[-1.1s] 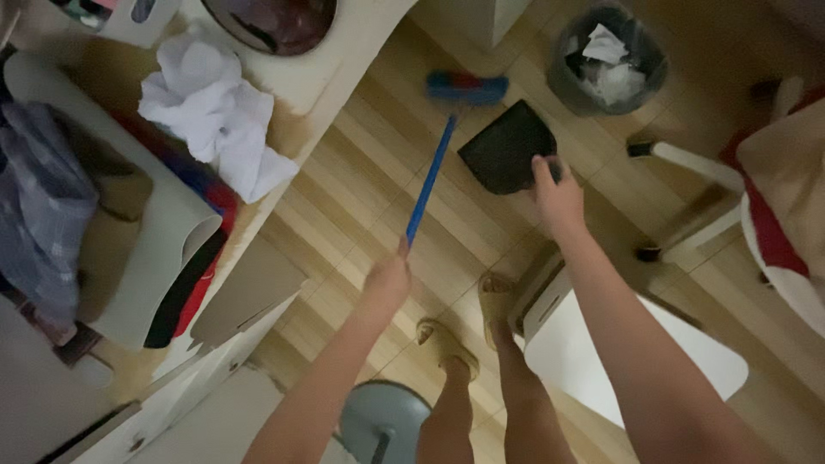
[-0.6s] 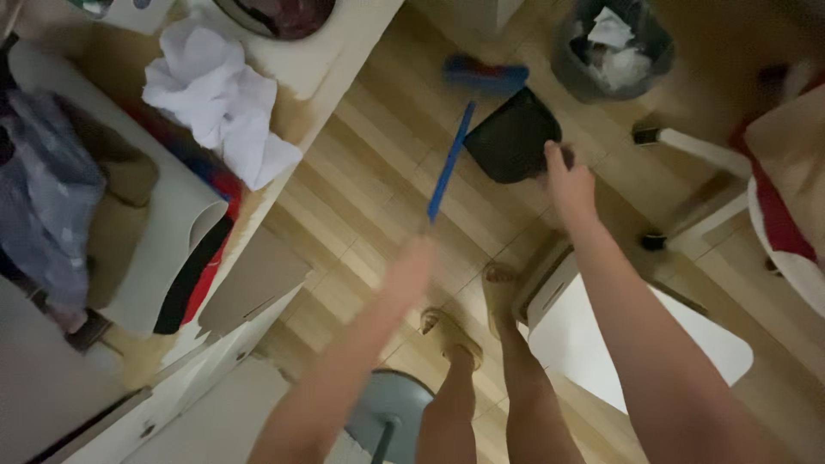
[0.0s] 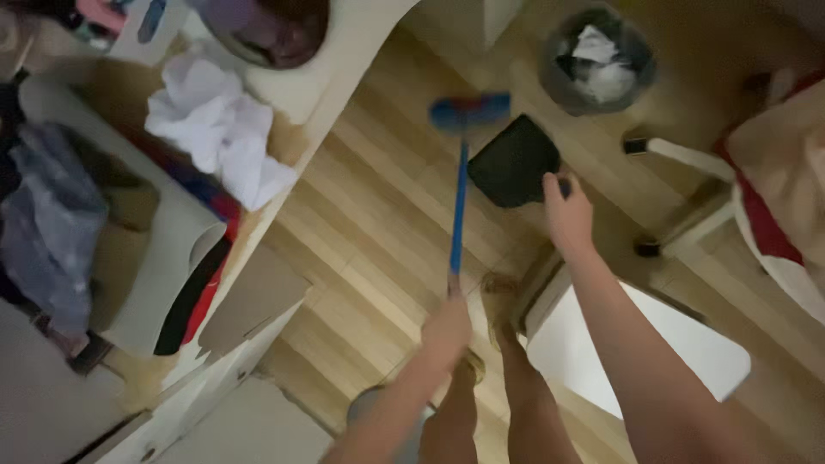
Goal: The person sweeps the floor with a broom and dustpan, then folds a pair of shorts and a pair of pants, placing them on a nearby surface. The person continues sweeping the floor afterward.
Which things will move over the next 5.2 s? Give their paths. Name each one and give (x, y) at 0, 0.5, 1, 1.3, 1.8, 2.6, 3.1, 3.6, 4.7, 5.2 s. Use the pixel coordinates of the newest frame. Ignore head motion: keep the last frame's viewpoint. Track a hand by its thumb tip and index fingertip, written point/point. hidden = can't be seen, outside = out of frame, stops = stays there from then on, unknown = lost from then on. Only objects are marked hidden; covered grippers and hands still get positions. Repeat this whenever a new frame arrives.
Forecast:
blue broom: (462, 183) (456, 138) (387, 147) (370, 88) (498, 216) (386, 142) (433, 202) (346, 126) (339, 194) (431, 210)
black dustpan: (516, 162) (516, 157) (515, 156) (512, 160) (511, 161) (485, 168) (486, 170) (484, 173) (493, 170) (498, 170)
left hand: (458, 302)/(450, 278) (455, 249)/(452, 243) (377, 230)/(373, 229) (394, 136)/(391, 139) (498, 321)/(476, 297) (434, 187)/(433, 188) (429, 277)/(426, 291) (372, 151)/(372, 153) (383, 259)/(369, 251) (423, 312)/(419, 302)
right hand: (548, 166)/(552, 171) (545, 165)/(553, 168) (548, 168)/(553, 174) (539, 175)/(545, 179) (522, 165)/(530, 168) (518, 173)/(531, 171) (518, 167)/(521, 174) (519, 170)/(522, 171) (571, 181)/(577, 183) (557, 187)/(561, 187)

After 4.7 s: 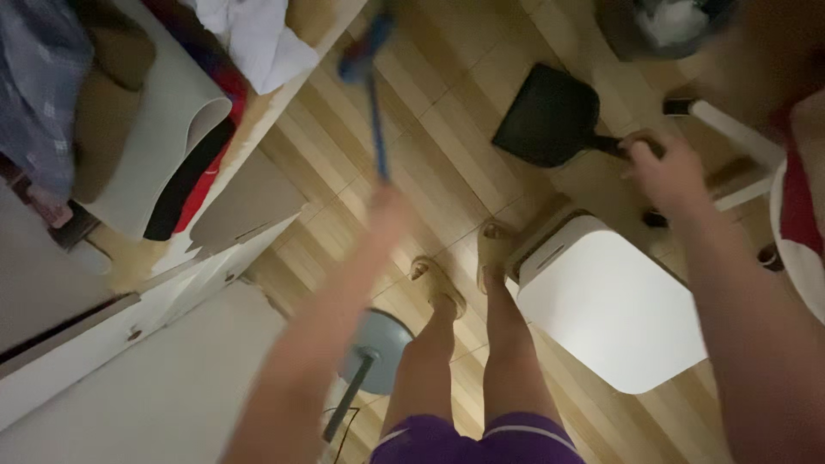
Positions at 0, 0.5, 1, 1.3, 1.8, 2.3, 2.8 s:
blue broom: (376, 119) (477, 151) (379, 64) (477, 168) (337, 119) (403, 130) (454, 178)
left hand: (412, 196)/(398, 186) (451, 256)/(447, 245) (412, 128)/(401, 118) (493, 278)/(481, 256) (326, 212)/(317, 196) (461, 225)/(443, 211) (428, 295)/(420, 285)
right hand: (637, 143)/(638, 147) (619, 147)/(620, 148) (607, 158)/(615, 153) (582, 147)/(592, 141) (619, 161)/(621, 156) (590, 163)/(606, 152) (603, 159)/(610, 161)

